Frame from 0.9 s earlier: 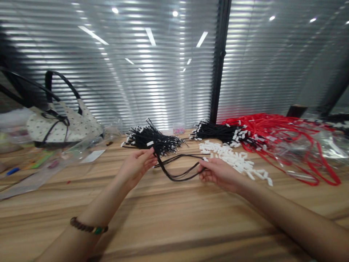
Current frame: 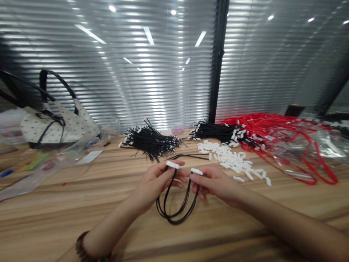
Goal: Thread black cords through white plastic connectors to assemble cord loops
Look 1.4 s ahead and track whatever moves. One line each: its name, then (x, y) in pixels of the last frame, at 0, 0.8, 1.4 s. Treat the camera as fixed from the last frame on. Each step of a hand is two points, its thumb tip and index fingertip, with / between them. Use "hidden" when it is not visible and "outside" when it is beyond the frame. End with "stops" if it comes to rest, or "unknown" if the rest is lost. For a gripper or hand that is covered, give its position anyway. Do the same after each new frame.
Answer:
bunch of black cords with white connectors: (176, 204) (185, 226) (195, 232)
left hand: (181, 168)/(185, 166) (180, 184)/(181, 192) (200, 192)/(187, 219)
right hand: (185, 176)/(189, 186) (181, 188)/(191, 200) (185, 210)/(187, 213)

